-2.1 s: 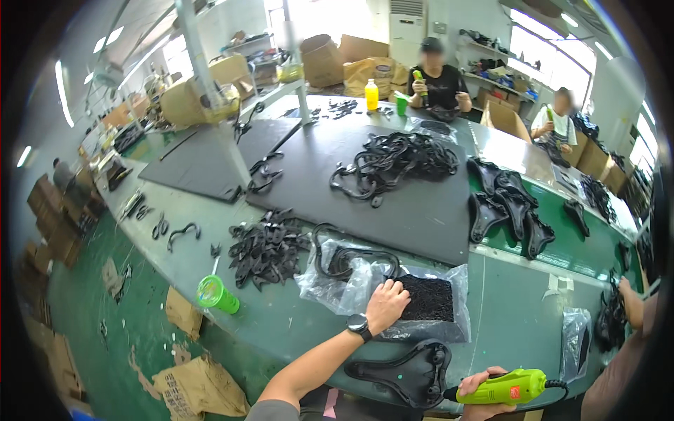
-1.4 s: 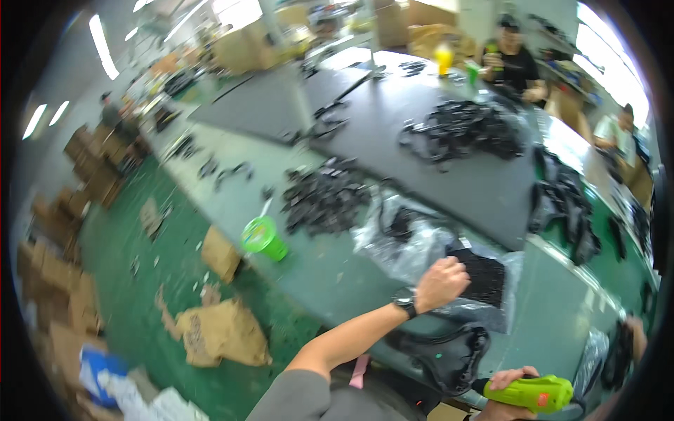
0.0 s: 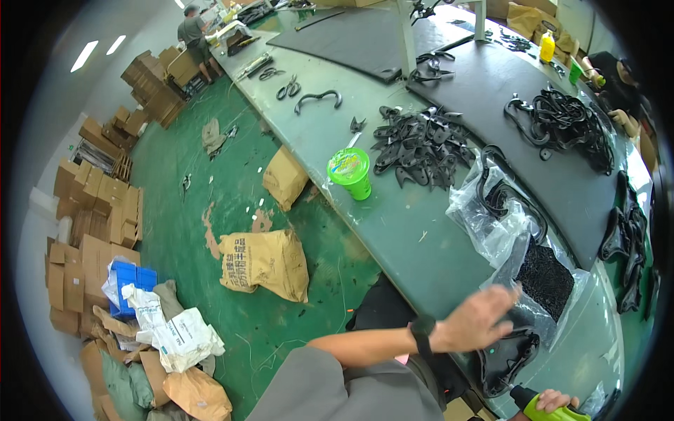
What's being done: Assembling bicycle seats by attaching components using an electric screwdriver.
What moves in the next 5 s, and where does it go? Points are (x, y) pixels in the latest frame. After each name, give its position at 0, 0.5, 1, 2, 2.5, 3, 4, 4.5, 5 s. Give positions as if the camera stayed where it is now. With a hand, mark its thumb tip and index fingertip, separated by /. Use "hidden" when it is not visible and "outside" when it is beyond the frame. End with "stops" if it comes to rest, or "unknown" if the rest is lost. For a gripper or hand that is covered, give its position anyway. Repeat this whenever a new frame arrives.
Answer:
lime green electric screwdriver: (550, 408) outside outside (550, 416) (552, 417) (582, 399) outside (582, 393) (593, 369)
black bicycle saddle: (505, 360) (505, 360) (516, 354) (501, 347) (517, 351) stops
left hand: (507, 329)/(516, 295) (516, 133)/(518, 110) (501, 380)/(521, 361) (474, 395)/(479, 385) (541, 273)/(541, 264) (543, 258)/(542, 254) (505, 373)/(506, 377) (525, 336)/(535, 324) (524, 335)/(533, 323)

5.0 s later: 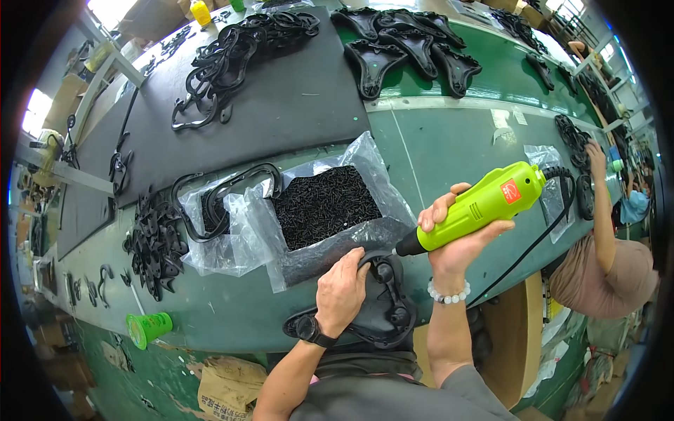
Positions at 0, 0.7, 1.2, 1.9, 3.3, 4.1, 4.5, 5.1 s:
lime green electric screwdriver: (479, 207) (458, 203) (497, 246) (439, 299) (411, 258) (427, 261) (456, 284) (457, 283)
black bicycle saddle: (365, 308) (367, 308) (369, 314) (371, 327) hidden hidden (361, 325) (359, 312)
left hand: (366, 266)/(360, 251) (365, 267)/(361, 251) (365, 261)/(353, 247) (327, 249)/(324, 248) (345, 280)/(349, 272) (352, 281)/(357, 267) (351, 279)/(356, 263) (357, 283)/(360, 260)
right hand: (518, 230)/(453, 186) (496, 231)/(419, 192) (541, 272)/(458, 223) (412, 330)/(406, 266) (408, 281)/(373, 250) (411, 278)/(395, 213) (438, 316)/(416, 237) (476, 336)/(418, 244)

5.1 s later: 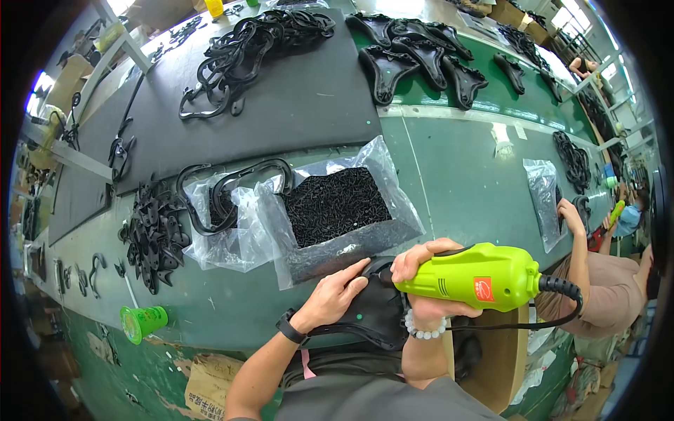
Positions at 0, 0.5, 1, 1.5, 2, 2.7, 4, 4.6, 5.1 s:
lime green electric screwdriver: (471, 277) (441, 290) (473, 299) (502, 303) (504, 331) (519, 332) (498, 340) (496, 335) (505, 334)
black bicycle saddle: (369, 308) (373, 309) (379, 320) (364, 309) (364, 309) (369, 307) (375, 289) (375, 288) (395, 313)
left hand: (365, 281)/(366, 259) (364, 279)/(367, 262) (373, 284)/(371, 261) (306, 210)/(299, 207) (383, 296)/(382, 285) (393, 330)/(387, 301) (394, 332)/(385, 329) (391, 329)/(382, 327) (307, 215)/(300, 206)
right hand: (488, 327)/(435, 241) (422, 308)/(390, 257) (464, 316)/(403, 265) (526, 323)/(465, 288) (509, 367)/(485, 291) (517, 369)/(501, 300) (509, 369)/(502, 313) (504, 369)/(490, 304) (515, 358)/(480, 313)

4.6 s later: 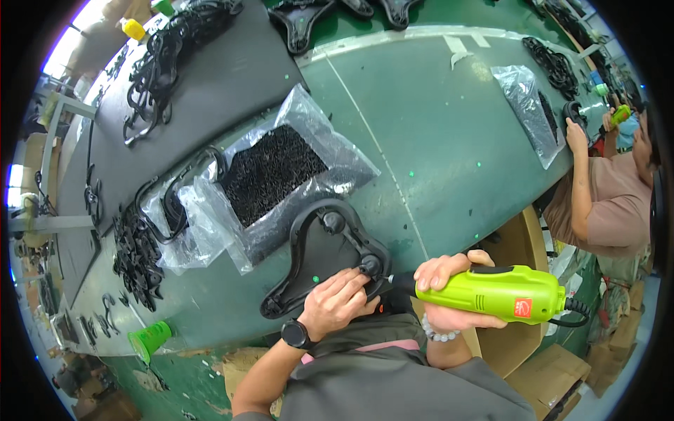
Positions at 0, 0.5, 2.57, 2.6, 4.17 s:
lime green electric screwdriver: (490, 293) (499, 293) (439, 369) (437, 364) (453, 205)
black bicycle saddle: (327, 256) (333, 288) (314, 269) (313, 269) (563, 275)
left hand: (374, 295)/(359, 295) (254, 193)/(245, 187) (367, 300)/(356, 278) (367, 301)/(356, 279) (457, 316)/(472, 273)
right hand: (508, 335)/(475, 253) (520, 322)/(453, 271) (388, 369)/(374, 324) (374, 362)/(372, 328) (467, 210)/(435, 203)

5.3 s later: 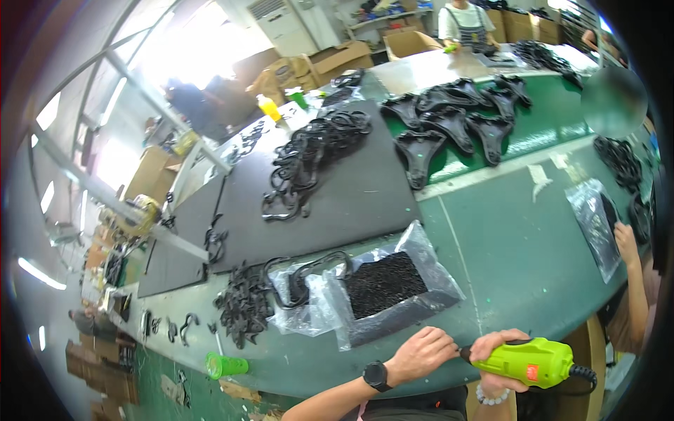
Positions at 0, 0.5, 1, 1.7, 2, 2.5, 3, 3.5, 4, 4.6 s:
lime green electric screwdriver: (523, 361) (536, 301) (526, 279) (535, 305) (524, 318) (524, 328) (532, 339) (535, 337) (532, 335) (512, 388)
black bicycle saddle: (419, 153) (419, 153) (418, 151) (412, 373) (408, 376) stops
curved black plastic saddle trim: (274, 286) (274, 286) (274, 286) (274, 286) (274, 286) (301, 300) (411, 404) (439, 374) (438, 373) (433, 362)
left hand: (453, 355)/(453, 347) (443, 301)/(441, 280) (425, 191)/(414, 175) (375, 392)/(363, 384) (315, 316)/(308, 307) (306, 325)/(296, 305) outside/(424, 417) (443, 409)/(449, 391) (445, 413)/(449, 396) (444, 404)/(446, 377)
right hand: (513, 392)/(503, 329) (553, 316)/(517, 283) (547, 277)/(515, 268) (555, 294)/(526, 290) (545, 306)/(514, 303) (549, 319)/(513, 315) (558, 329)/(523, 325) (563, 328)/(525, 323) (559, 326)/(521, 322) (511, 418)/(506, 358)

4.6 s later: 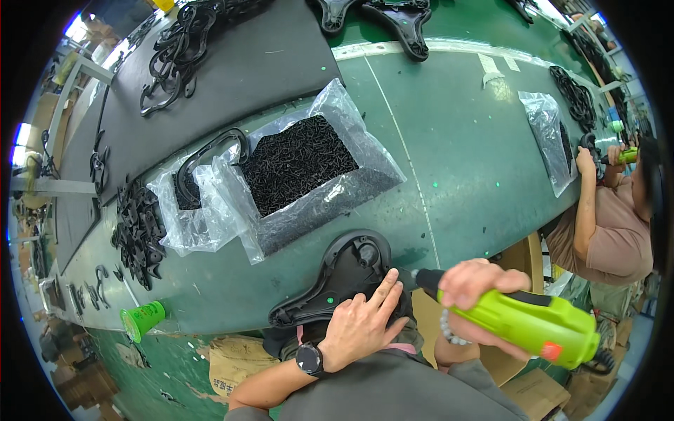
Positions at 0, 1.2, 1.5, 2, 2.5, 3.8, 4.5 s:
lime green electric screwdriver: (518, 319) (523, 298) hidden outside (497, 355) (495, 278) (518, 286)
curved black plastic saddle trim: (385, 274) (385, 261) (425, 288) (425, 288) hidden hidden (411, 292)
left hand: (400, 319)/(396, 285) (394, 310)/(390, 279) (288, 176)/(274, 161) (273, 174)/(268, 170) (316, 218)/(315, 220) (276, 170)/(273, 164) (355, 231)/(353, 223)
right hand: (516, 356)/(509, 276) (504, 334)/(466, 261) unknown

